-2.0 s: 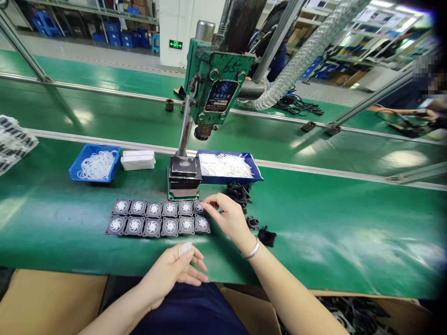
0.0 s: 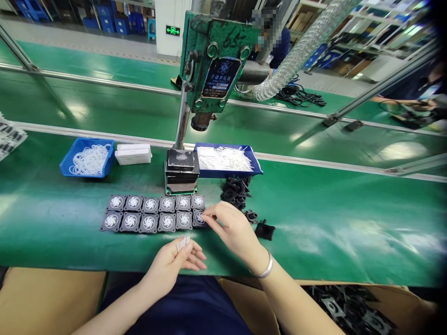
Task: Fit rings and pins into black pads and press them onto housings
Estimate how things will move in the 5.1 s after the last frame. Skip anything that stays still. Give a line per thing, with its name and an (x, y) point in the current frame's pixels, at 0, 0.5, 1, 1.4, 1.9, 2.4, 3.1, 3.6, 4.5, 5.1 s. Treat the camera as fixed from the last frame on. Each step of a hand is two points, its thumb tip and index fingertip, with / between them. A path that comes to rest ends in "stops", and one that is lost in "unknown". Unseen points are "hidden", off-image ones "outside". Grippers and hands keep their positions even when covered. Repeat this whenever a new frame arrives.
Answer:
bunch of small white pins: (184, 243) (183, 240) (184, 240) (179, 242) (178, 242) (176, 247) (173, 242) (171, 244) stops
left hand: (194, 242)/(200, 253) (191, 237)/(200, 241) (193, 237)/(202, 248) (190, 240)/(198, 253) (189, 242)/(194, 258) (187, 249)/(193, 264) (181, 244)/(187, 252) (179, 243)/(188, 254) (173, 247)/(185, 257) (175, 245)/(188, 251)
right hand: (205, 217)/(204, 216) (196, 203)/(188, 193) (194, 195)/(183, 195) (198, 193)/(187, 192) (194, 191)/(184, 189) (183, 246)/(183, 242) (186, 197)/(180, 196) (180, 218)/(182, 206) (188, 231)/(186, 237) (181, 222)/(184, 213)

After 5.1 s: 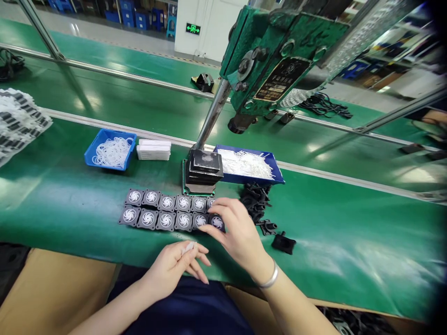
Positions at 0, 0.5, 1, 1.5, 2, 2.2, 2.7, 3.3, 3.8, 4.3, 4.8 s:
bunch of small white pins: (189, 247) (179, 243) (176, 241) (178, 245) (174, 242) (174, 243) (169, 247) (161, 239) (160, 245) (156, 243) (156, 242)
left hand: (198, 247)/(208, 255) (188, 243)/(200, 252) (183, 240)/(192, 249) (187, 245)/(197, 255) (182, 244)/(191, 252) (182, 243)/(191, 252) (177, 246)/(191, 257) (165, 241)/(178, 247) (168, 243)/(181, 253) (161, 242)/(175, 247) (159, 242)/(174, 247)
right hand: (206, 225)/(210, 216) (195, 225)/(195, 231) (183, 200)/(184, 198) (186, 242)/(190, 249) (190, 217)/(184, 215) (186, 218)/(187, 216) (171, 242)/(177, 248) (165, 198)/(168, 199) (160, 243)/(163, 246) (169, 216)/(164, 217) (163, 221)/(169, 216)

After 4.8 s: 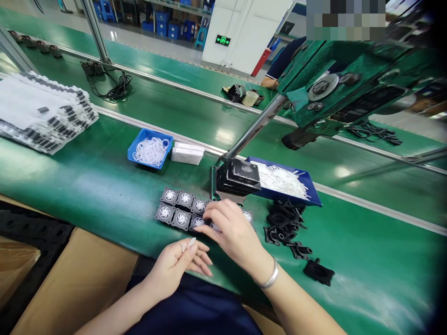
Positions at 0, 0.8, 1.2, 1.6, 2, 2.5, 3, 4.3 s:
bunch of small white pins: (191, 243) (184, 240) (180, 237) (178, 238) (178, 242) (177, 236) (170, 243) hidden
left hand: (197, 244)/(207, 252) (188, 240)/(199, 247) (185, 238)/(192, 250) (182, 239)/(193, 248) (181, 240)/(195, 252) (177, 239)/(186, 248) (178, 240)/(190, 251) (170, 237)/(183, 247)
right hand: (202, 223)/(207, 220) (197, 193)/(193, 194) (187, 192)/(186, 193) (185, 211)/(188, 199) (182, 233)/(187, 241) (184, 215)/(181, 215) (174, 240)/(174, 242) (163, 209)/(173, 204)

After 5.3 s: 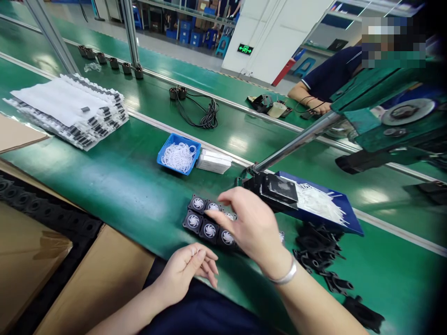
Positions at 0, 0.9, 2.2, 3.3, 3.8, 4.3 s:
square black housing with white impeller: (284, 257) (284, 257) (284, 257) (281, 288) (287, 289) (293, 290)
black plastic cover with spout: hidden (326, 266) hidden (317, 279) (335, 299) (305, 296)
left hand: (205, 250)/(215, 261) (219, 264)/(225, 255) (202, 220)/(209, 188) (275, 296)/(284, 266) (283, 303)/(283, 263) (283, 298)/(282, 262)
right hand: (205, 217)/(216, 209) (339, 175)/(347, 194) (317, 249)/(336, 232) (305, 278)/(314, 274) (320, 298)/(324, 293) (306, 303)/(309, 293)

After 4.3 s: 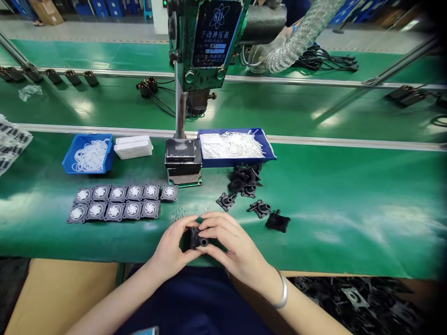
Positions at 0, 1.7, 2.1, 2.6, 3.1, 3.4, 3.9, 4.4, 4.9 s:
square black housing with white impeller: (195, 239) (178, 139) (179, 139) (223, 174) (344, 180) (398, 189) stops
black plastic cover with spout: (200, 240) (180, 131) (179, 131) (227, 165) (351, 173) (411, 183) stops
left hand: (203, 246)/(196, 218) (192, 140)/(183, 123) (191, 138)/(180, 124) (231, 183)/(231, 164) (181, 168)/(185, 132) (182, 168)/(196, 136) (184, 164)/(196, 133) (181, 165)/(195, 136) (178, 167)/(191, 137)

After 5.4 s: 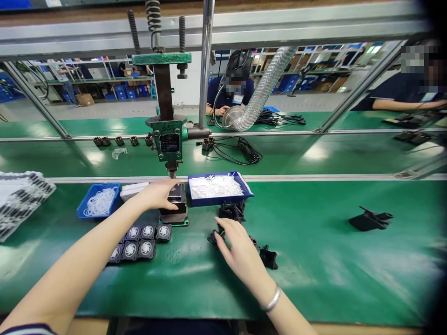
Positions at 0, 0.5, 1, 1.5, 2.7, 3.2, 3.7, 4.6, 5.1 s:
square black housing with white impeller: (163, 232) (163, 232) (178, 250) (195, 273) (185, 260) (168, 184) (165, 186) (345, 230) (367, 209)
black plastic cover with spout: (214, 238) (215, 240) (212, 247) (216, 253) (190, 253) (172, 178) (169, 180) (349, 225) (369, 204)
press lever with red knob: outside outside hidden hidden hidden outside (336, 106) outside hidden
left hand: (175, 207)/(182, 184) (186, 201)/(181, 185) (166, 243)/(173, 228) (201, 289)/(193, 253) (189, 269)/(185, 246) (175, 188)/(171, 177) (174, 187)/(170, 177) (239, 271)/(248, 256) unknown
right hand: (217, 236)/(212, 219) (214, 248)/(215, 232) (210, 249)/(211, 245) (212, 255)/(218, 253) (196, 254)/(196, 234) (181, 46)/outside (202, 117)/(303, 14) (339, 220)/(350, 223) (356, 204)/(373, 207)

